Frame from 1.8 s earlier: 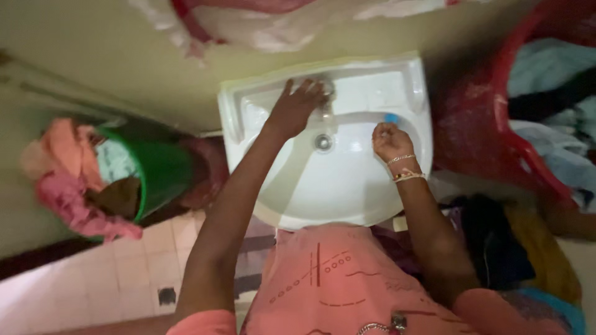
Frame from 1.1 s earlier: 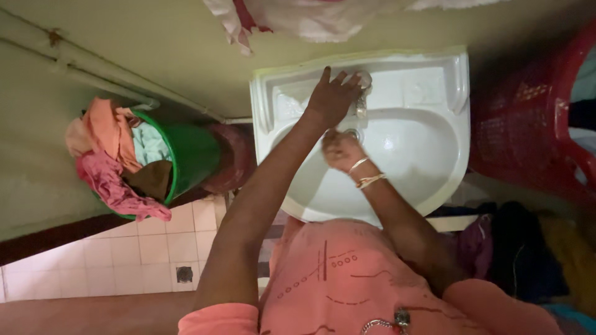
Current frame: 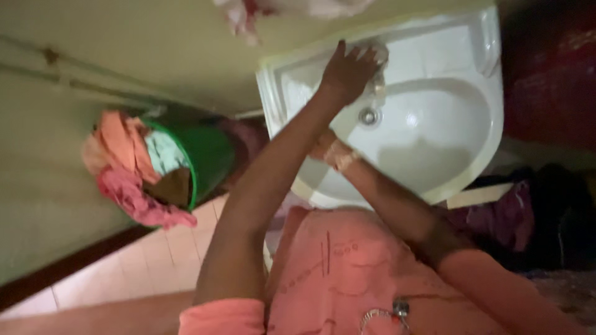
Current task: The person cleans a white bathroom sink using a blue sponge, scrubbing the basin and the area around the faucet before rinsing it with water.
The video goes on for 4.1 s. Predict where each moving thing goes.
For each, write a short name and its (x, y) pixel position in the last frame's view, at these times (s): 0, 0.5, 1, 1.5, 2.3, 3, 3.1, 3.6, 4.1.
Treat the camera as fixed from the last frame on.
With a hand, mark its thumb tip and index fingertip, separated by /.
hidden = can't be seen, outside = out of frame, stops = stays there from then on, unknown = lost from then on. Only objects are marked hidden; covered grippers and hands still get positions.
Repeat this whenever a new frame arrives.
small blue scrub brush: hidden (383, 100) (379, 104) (404, 101) (454, 117) (372, 106) (361, 105) (385, 103) (371, 106)
left hand: (357, 80)/(375, 62) (354, 85)/(377, 61) (353, 85)/(364, 69) (343, 87)/(354, 65) (337, 88)/(355, 67) (345, 101)/(357, 64) (343, 88)/(359, 64) (343, 87)/(360, 65) (341, 88)/(352, 63)
right hand: (305, 136)/(302, 133) (376, 110)/(379, 114) (373, 110)/(381, 117) (395, 112)/(402, 114) (452, 114)/(455, 130) (357, 115)/(360, 121) (359, 112)/(366, 118) (388, 104)/(392, 113) (370, 110)/(371, 121)

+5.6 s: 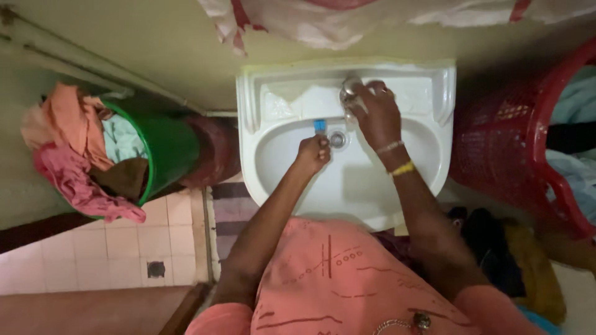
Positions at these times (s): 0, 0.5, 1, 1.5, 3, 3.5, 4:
small blue scrub brush: (320, 130) (302, 132) (278, 137) (265, 147) (297, 132) (305, 130) (327, 131)
left hand: (324, 139)/(323, 145) (303, 143)/(299, 150) (283, 143)/(279, 149) (264, 153)/(261, 158) (296, 137)/(296, 139) (302, 134)/(303, 137) (320, 132)/(322, 137)
right hand: (354, 107)/(356, 90) (343, 93)/(343, 84) (347, 85)/(344, 72) (345, 92)/(343, 78) (354, 96)/(353, 82) stops

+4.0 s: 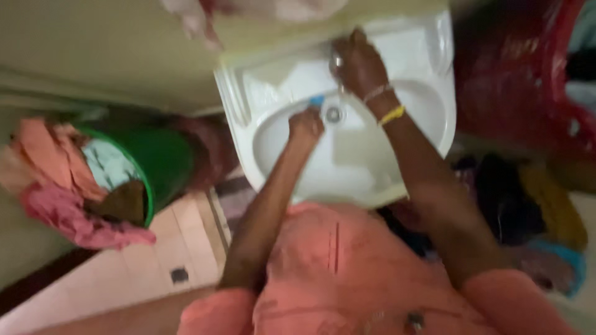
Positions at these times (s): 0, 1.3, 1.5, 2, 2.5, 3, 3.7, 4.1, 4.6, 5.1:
small blue scrub brush: (316, 105) (330, 101) (331, 100) (300, 110) (259, 132) (294, 106) (307, 106) (322, 98) (299, 105) (258, 137)
left hand: (309, 107)/(312, 112) (328, 102)/(327, 106) (329, 111)/(329, 113) (295, 117)/(296, 119) (255, 139)/(257, 145) (289, 110)/(289, 114) (301, 110)/(300, 115) (316, 104)/(320, 104) (292, 110)/(292, 115) (259, 143)/(257, 150)
right hand: (339, 64)/(337, 47) (332, 61)/(327, 43) (327, 66)/(323, 48) (334, 61)/(330, 42) (334, 62)/(333, 42) (333, 62)/(329, 44) (332, 63)/(330, 47) (334, 65)/(333, 46) (337, 63)/(335, 45) (335, 61)/(332, 39)

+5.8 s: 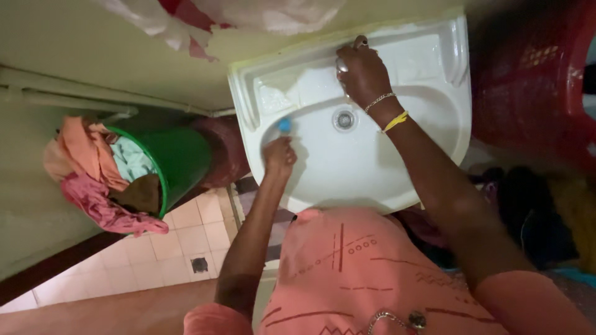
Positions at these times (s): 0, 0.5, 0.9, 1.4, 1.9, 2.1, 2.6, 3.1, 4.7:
small blue scrub brush: (284, 129) (338, 106) (341, 113) (329, 116) (335, 113) (343, 113) (363, 113) (364, 110) (404, 102)
left hand: (285, 139)/(288, 141) (331, 113)/(331, 117) (340, 117)/(340, 120) (328, 119)/(325, 124) (335, 115)/(336, 119) (357, 110)/(352, 119) (362, 117)/(365, 121) (349, 125)/(351, 126) (335, 89)/(339, 67)
right hand: (341, 73)/(339, 56) (339, 77)/(337, 59) (337, 80)/(334, 58) (337, 81)/(336, 62) (337, 81)/(337, 60) (336, 82)/(335, 63) (373, 121)/(365, 134) (365, 119)/(364, 121) (411, 108)/(397, 105)

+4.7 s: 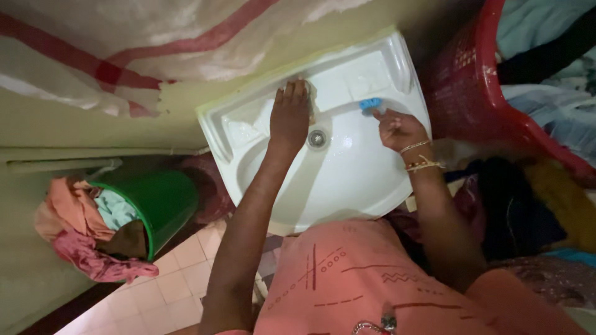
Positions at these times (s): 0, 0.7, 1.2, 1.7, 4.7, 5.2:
small blue scrub brush: (373, 108) (385, 107) (381, 108) (397, 112) (325, 120) (335, 121)
right hand: (381, 113)/(368, 112) (389, 127)/(385, 113) (390, 117)/(379, 113) (405, 118)/(410, 121) (323, 136)/(318, 129) (338, 130)/(333, 130)

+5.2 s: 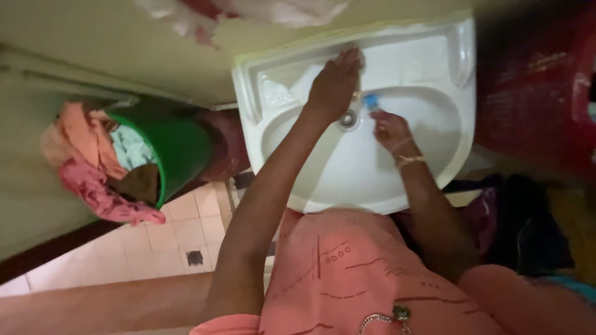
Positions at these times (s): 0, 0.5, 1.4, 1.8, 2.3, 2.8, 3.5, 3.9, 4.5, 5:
small blue scrub brush: (373, 105) (353, 129) (319, 169) (383, 146) (369, 176) (349, 178) (309, 179) (345, 165) (320, 185) (353, 163)
left hand: (346, 82)/(356, 59) (357, 82)/(363, 53) (356, 80)/(362, 53) (367, 90)/(364, 55) (365, 95)/(358, 56) (365, 92)/(361, 54) (364, 95)/(360, 56) (364, 94)/(357, 53) (349, 83)/(354, 60) (349, 92)/(358, 58)
right hand: (375, 115)/(369, 114) (331, 130)/(330, 131) (335, 171)/(332, 168) (390, 154)/(389, 153) (385, 178)/(386, 179) (347, 176)/(362, 180) (324, 186)/(326, 184) (357, 173)/(359, 178) (334, 185)/(332, 185) (357, 170)/(361, 174)

